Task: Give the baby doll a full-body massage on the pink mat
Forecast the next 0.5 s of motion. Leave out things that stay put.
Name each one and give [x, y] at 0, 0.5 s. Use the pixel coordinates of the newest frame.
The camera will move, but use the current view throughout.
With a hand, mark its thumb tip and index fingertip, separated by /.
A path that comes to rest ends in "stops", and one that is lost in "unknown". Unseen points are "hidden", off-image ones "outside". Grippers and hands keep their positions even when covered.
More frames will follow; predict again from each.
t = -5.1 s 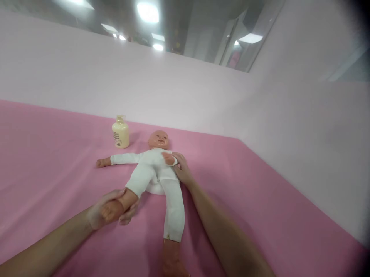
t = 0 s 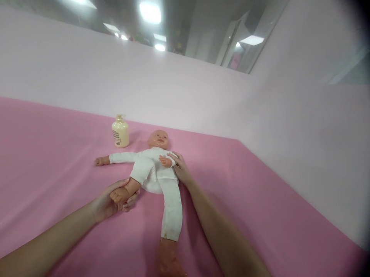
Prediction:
left hand: [131, 178]/[136, 192] [120, 198]/[134, 218]
right hand: [174, 163]/[167, 154] [177, 158]/[176, 153]

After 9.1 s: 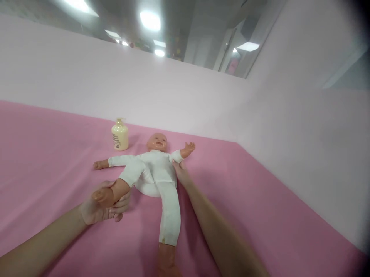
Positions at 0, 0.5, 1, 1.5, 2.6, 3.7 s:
left hand: [117, 182]/[117, 199] [127, 182]/[127, 200] [114, 218]/[132, 223] [133, 191]/[139, 201] [204, 158]/[201, 162] [196, 155]/[195, 160]

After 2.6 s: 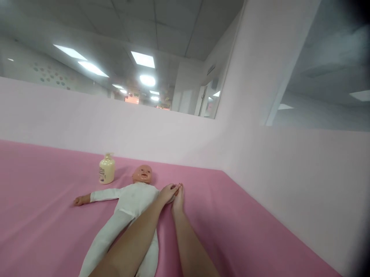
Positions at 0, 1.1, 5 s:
left hand: [181, 183]/[180, 188] [175, 182]/[175, 187] [174, 179]/[171, 182]

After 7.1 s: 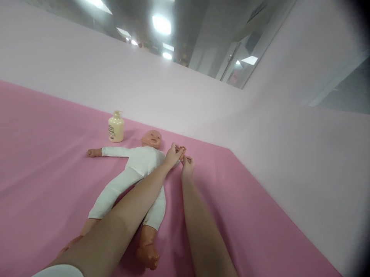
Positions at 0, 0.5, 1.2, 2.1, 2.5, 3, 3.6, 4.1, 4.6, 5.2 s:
left hand: [183, 148]/[180, 148] [184, 150]/[184, 150] [184, 151]/[186, 152] [184, 152]/[186, 153] [184, 152]/[186, 152] [185, 153]/[182, 154] stops

